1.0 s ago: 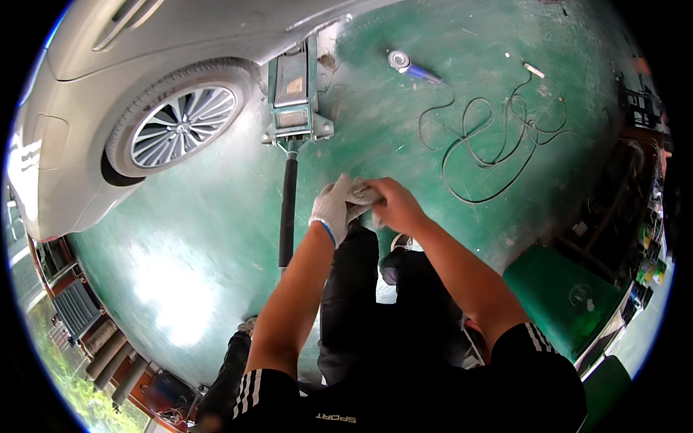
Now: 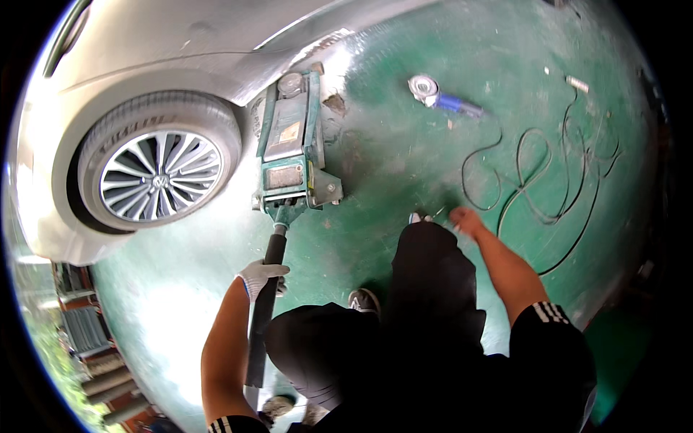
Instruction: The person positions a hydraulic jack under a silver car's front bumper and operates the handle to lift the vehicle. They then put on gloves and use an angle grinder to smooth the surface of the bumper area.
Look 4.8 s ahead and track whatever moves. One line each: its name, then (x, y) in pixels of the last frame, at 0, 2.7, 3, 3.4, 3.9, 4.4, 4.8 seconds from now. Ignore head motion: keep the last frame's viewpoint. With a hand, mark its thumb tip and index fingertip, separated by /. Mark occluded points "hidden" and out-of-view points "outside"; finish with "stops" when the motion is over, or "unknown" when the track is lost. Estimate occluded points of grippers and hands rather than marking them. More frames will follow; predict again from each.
green hydraulic floor jack: (288, 162) (244, 161) (246, 160) (256, 150) (240, 155) (262, 152) (282, 137)
left hand: (287, 270)/(282, 270) (241, 245)/(230, 247) (246, 251)/(235, 253) (243, 227)/(231, 225) (245, 257)/(237, 260) (240, 243)/(229, 240) (248, 248)/(241, 247)

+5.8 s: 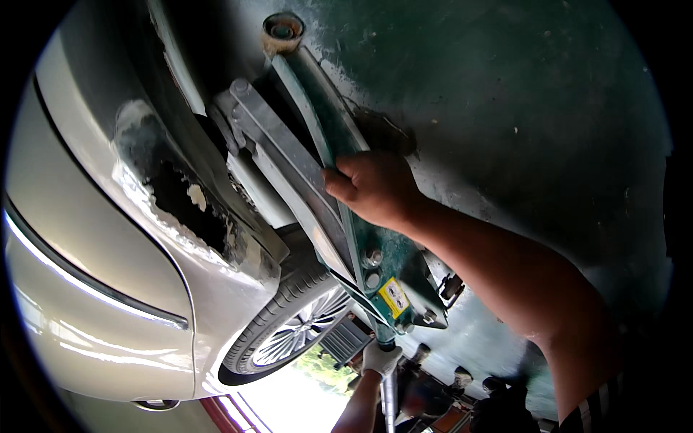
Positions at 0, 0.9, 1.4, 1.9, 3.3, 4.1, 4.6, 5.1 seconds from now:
green hydraulic floor jack: (355, 229) (358, 228) (358, 229) (358, 233) (395, 220) (367, 236) (356, 265) (347, 292)
left hand: (400, 347)/(393, 348) (404, 342)/(399, 343) (408, 333)/(401, 330) (399, 345)/(392, 342) (410, 329)/(404, 320) (413, 352)/(401, 338) (373, 361)/(348, 351) unknown
right hand: (327, 179)/(349, 185) (324, 176)/(350, 181) (327, 177)/(351, 184) (328, 178)/(351, 183) (510, 252)/(528, 240) outside unknown

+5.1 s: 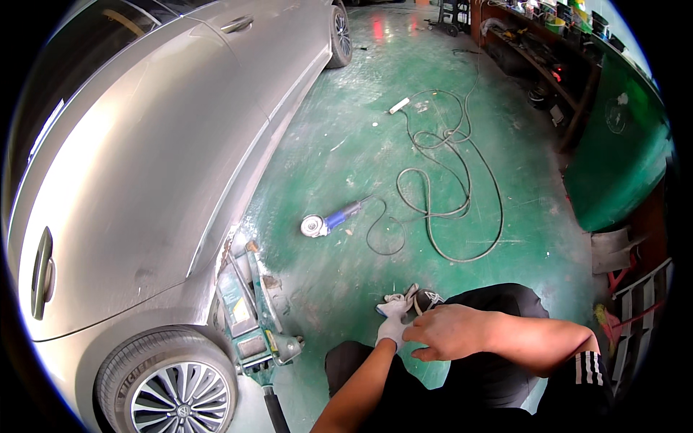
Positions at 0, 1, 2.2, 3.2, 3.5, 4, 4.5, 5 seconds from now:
left hand: (417, 312)/(408, 305) (401, 304)/(395, 304) (391, 301)/(391, 302) stops
right hand: (418, 357)/(413, 339) (426, 366)/(418, 351) (428, 377)/(414, 363) (428, 375)/(416, 360) (427, 373)/(417, 356) (421, 376)/(414, 360) (426, 374)/(416, 360) (428, 377)/(419, 363)

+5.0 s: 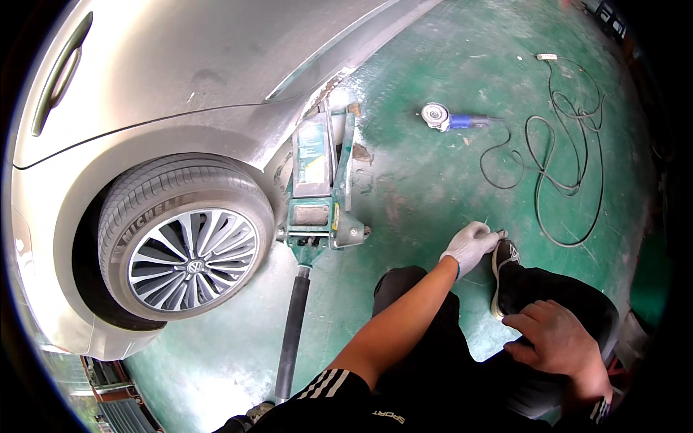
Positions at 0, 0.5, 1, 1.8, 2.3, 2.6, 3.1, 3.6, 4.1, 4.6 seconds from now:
left hand: (497, 233)/(489, 234) (494, 235)/(488, 234) (498, 234)/(493, 235) (498, 233)/(492, 234) (469, 213)/(464, 212) (426, 170)/(423, 171) (323, 118)/(332, 122) (311, 98)/(319, 106) (310, 103)/(320, 104) (317, 102)/(324, 101)
right hand: (511, 346)/(513, 326) (508, 349)/(509, 328) (509, 350)/(510, 329) (512, 348)/(513, 328) (525, 319)/(523, 298) (517, 226)/(515, 212) (485, 163)/(476, 157) (487, 161)/(483, 154) (475, 162)/(472, 156) (479, 164)/(475, 156)

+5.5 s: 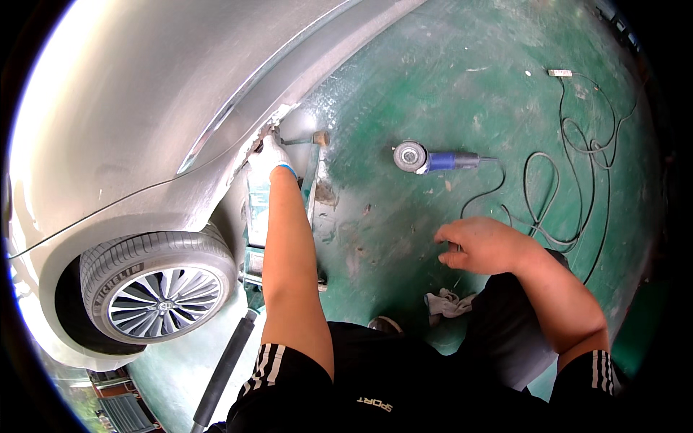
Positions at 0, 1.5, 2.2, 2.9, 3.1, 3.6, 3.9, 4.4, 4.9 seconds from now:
small gray car body fragment: hidden (419, 124) (433, 125) (446, 124) (451, 126) (453, 127) (453, 124) (455, 127) (458, 130)
left hand: (267, 131)/(260, 132) (405, 126)/(406, 117) (423, 120)/(428, 121) (440, 123)/(443, 123) (445, 125)/(446, 127) (448, 128)/(449, 130) (446, 123)/(450, 125) (447, 124)/(452, 125) (451, 133)/(450, 134)
right hand: (446, 260)/(445, 242) (431, 125)/(425, 130) (442, 129)/(436, 130) (454, 126)/(448, 124) (456, 129)/(452, 129) (455, 132)/(454, 133) (457, 127)/(454, 126) (462, 126)/(457, 125) (461, 132)/(455, 127)

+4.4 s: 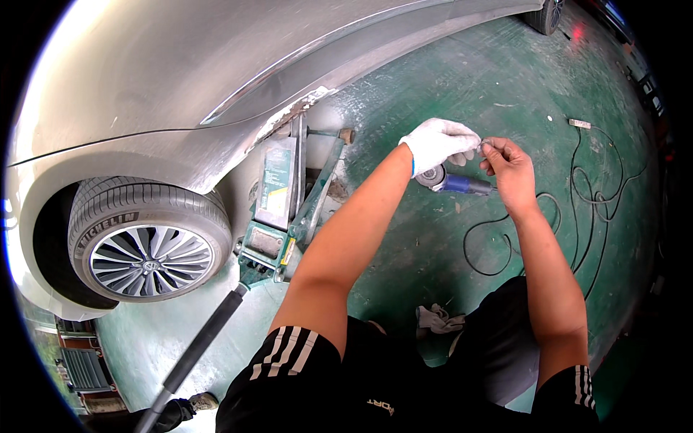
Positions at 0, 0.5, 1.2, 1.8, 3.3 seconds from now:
small gray car body fragment: (480, 146) (481, 150) (477, 160) (468, 158) (462, 162)
left hand: (474, 142)/(476, 145) (475, 151)/(473, 153) (469, 161)/(465, 164) (465, 157)/(461, 161) (459, 163)/(460, 165)
right hand: (486, 147)/(481, 145) (484, 153)/(479, 147) (474, 166)/(474, 160) (471, 167)/(473, 160) (467, 169)/(470, 163)

